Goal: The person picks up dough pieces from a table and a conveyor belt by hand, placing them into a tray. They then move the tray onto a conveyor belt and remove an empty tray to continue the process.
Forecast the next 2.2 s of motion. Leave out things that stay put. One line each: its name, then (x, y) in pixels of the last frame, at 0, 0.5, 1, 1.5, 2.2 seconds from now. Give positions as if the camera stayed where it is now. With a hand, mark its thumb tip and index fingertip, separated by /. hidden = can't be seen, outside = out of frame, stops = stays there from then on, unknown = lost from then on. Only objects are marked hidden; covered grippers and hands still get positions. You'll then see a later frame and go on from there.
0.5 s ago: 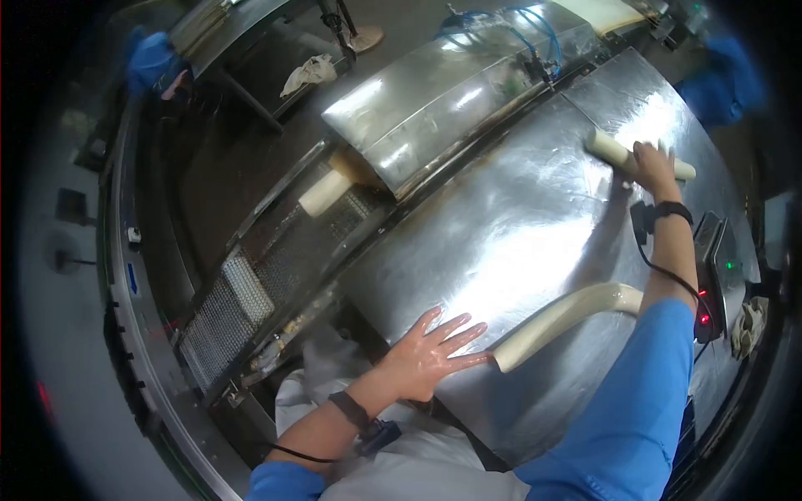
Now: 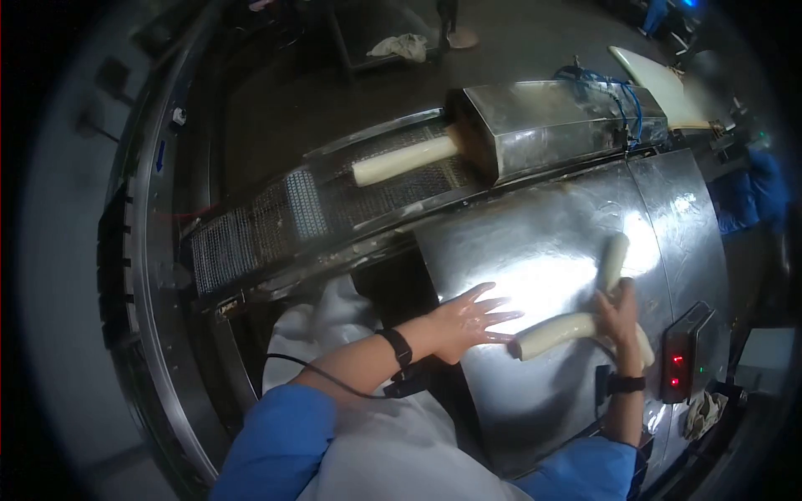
shorter pale dough log: (613, 283) (578, 288) (610, 318) (596, 345) hidden
long curved dough log: (585, 324) (564, 299) (588, 282) (587, 296) hidden
long pale dough log: (406, 159) (406, 159) (371, 175) (361, 222) (166, 462)
left hand: (464, 344)/(512, 339) (386, 250)/(388, 214) (311, 231)/(308, 208) (280, 301)/(278, 285) (155, 475)/(159, 476)
right hand: (600, 298)/(621, 281) (555, 320)/(579, 280) (553, 360)/(586, 337) (542, 385)/(576, 377) (513, 391)/(547, 381)

